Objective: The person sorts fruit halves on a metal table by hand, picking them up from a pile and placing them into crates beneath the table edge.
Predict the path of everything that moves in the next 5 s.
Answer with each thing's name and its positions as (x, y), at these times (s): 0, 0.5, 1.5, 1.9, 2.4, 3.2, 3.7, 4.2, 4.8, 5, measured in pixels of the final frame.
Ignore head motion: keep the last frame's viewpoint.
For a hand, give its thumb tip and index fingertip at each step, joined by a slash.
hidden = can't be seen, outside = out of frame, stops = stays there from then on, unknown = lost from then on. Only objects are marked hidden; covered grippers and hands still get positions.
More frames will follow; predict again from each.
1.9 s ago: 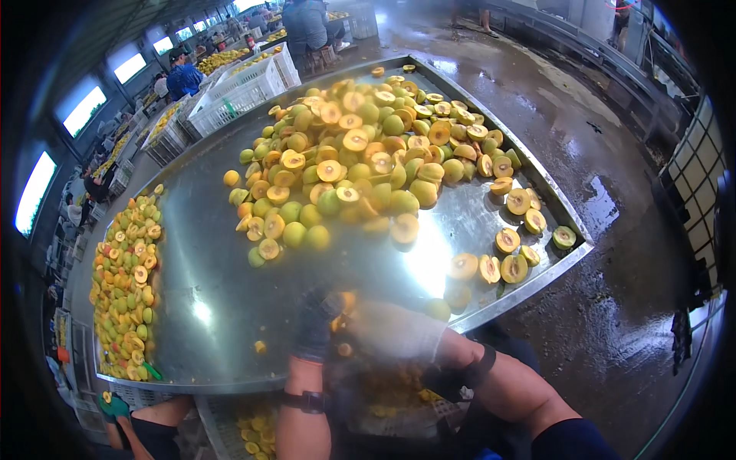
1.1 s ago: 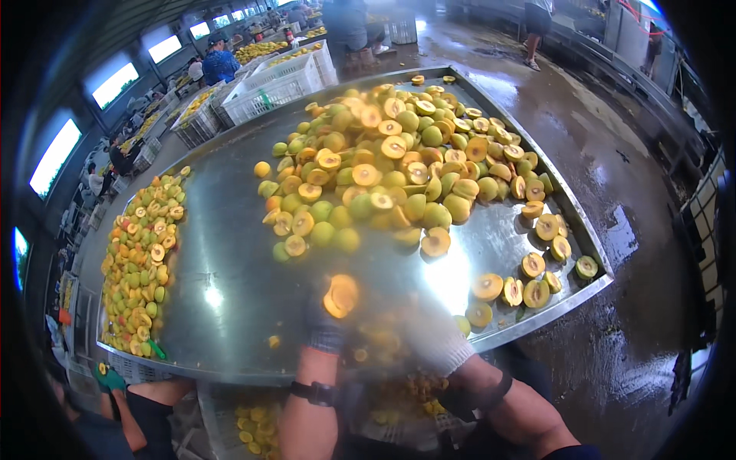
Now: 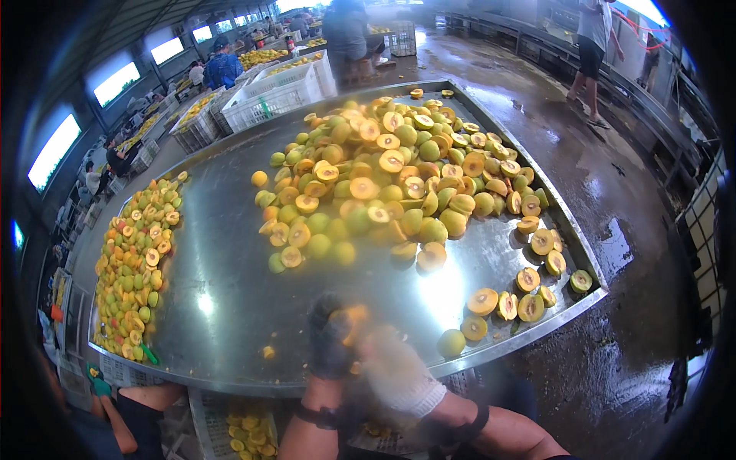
orange-fleshed peach half: (352, 322) (345, 320) (359, 331) (360, 321) (427, 319) (529, 303) (565, 294) stops
large yellow peach half: (482, 301) (482, 301) (482, 301) (482, 301) (482, 301) (482, 301) (447, 311) (405, 320) (370, 323) (367, 323)
left hand: (348, 317)/(354, 305) (313, 309)/(334, 292) (345, 328)/(353, 311) (334, 305)/(344, 294) (389, 332)/(382, 298) (393, 334)/(394, 313) (409, 332)/(411, 315) (401, 318)/(407, 297) (365, 317)/(384, 299) (348, 311)/(381, 300)
right hand: (357, 352)/(369, 348) (359, 352)/(368, 358) (353, 352)/(361, 362) (346, 344)/(355, 342) (381, 342)/(401, 310) (551, 285)/(558, 274) (473, 313)/(475, 305) (413, 318)/(412, 302) (390, 327)/(388, 302) (387, 328)/(383, 303)

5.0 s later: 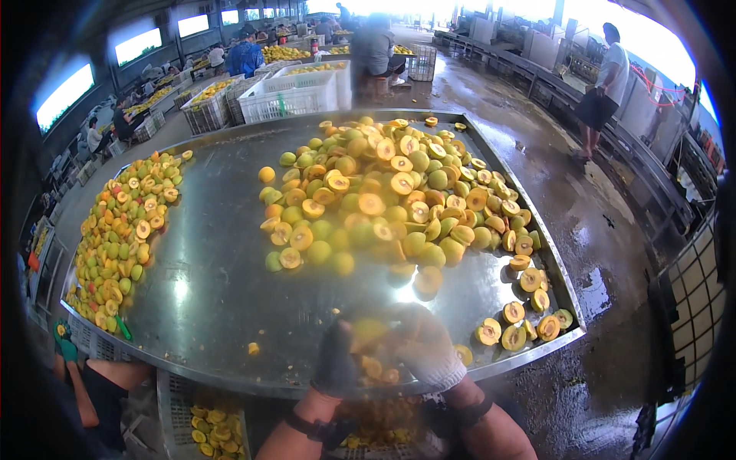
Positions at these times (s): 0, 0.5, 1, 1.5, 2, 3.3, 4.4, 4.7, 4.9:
large yellow peach half: (369, 332) (373, 320) (325, 314) (332, 321) (323, 329) (335, 325) (352, 328) (357, 329) (350, 332)
left hand: (347, 319)/(376, 314) (372, 334)/(377, 320) (294, 300)/(332, 289) (308, 311)/(336, 291) (305, 319)/(330, 311) (304, 313)/(336, 303) (348, 319)/(354, 310) (351, 315)/(358, 314) (349, 321)/(353, 318)
right hand: (384, 340)/(383, 316) (381, 317)/(382, 325) (383, 330)/(374, 336) (354, 350)/(360, 340) (350, 379)/(350, 351) (345, 348)/(357, 341) (361, 339)/(361, 362) (354, 353)/(363, 352) (346, 360)/(355, 353)

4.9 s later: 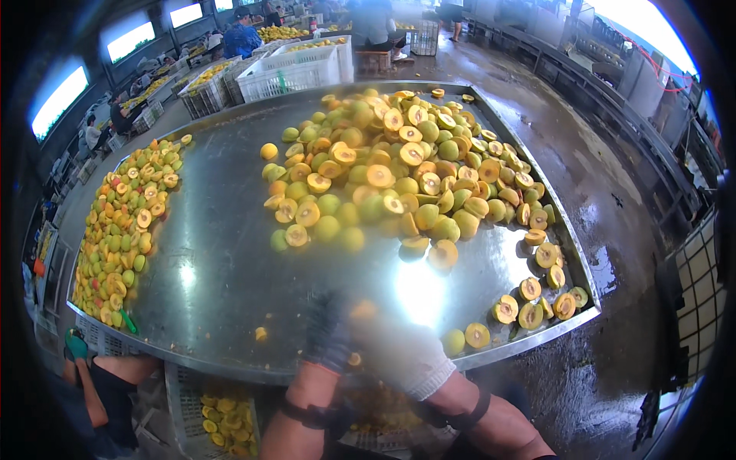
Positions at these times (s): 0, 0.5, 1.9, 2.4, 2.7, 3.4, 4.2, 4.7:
large yellow peach half: (363, 312) (365, 301) (385, 327) (356, 306) (283, 334) hidden hidden hidden
yellow peach half: (477, 336) (477, 336) (477, 336) (477, 336) hidden hidden (397, 326) (350, 316)
left hand: (361, 300)/(365, 296) (361, 295)/(363, 287) (380, 324)/(373, 301) (344, 298)/(349, 280) (262, 315)/(280, 296) (216, 372)/(207, 354) (409, 348)/(393, 298) (323, 300)/(357, 296)
right hand: (359, 343)/(369, 335) (373, 325)/(377, 331) (384, 345)/(386, 365) (411, 358)/(400, 347) (441, 350)/(421, 323) (466, 334)/(467, 327) (412, 326)/(409, 332) (390, 347)/(396, 328)

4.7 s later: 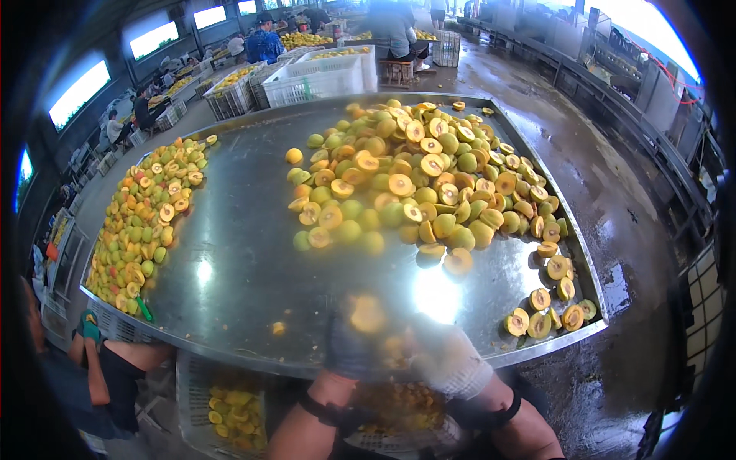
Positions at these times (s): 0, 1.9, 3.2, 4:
yellow peach half: (367, 314) (375, 325) (395, 340) (394, 326)
left hand: (342, 298)/(374, 297) (396, 333)/(365, 291) (396, 317)/(390, 316) (386, 297)/(396, 311)
right hand: (403, 345)/(409, 328) (373, 345)/(392, 337) (383, 349)/(397, 348) (395, 342)/(404, 340)

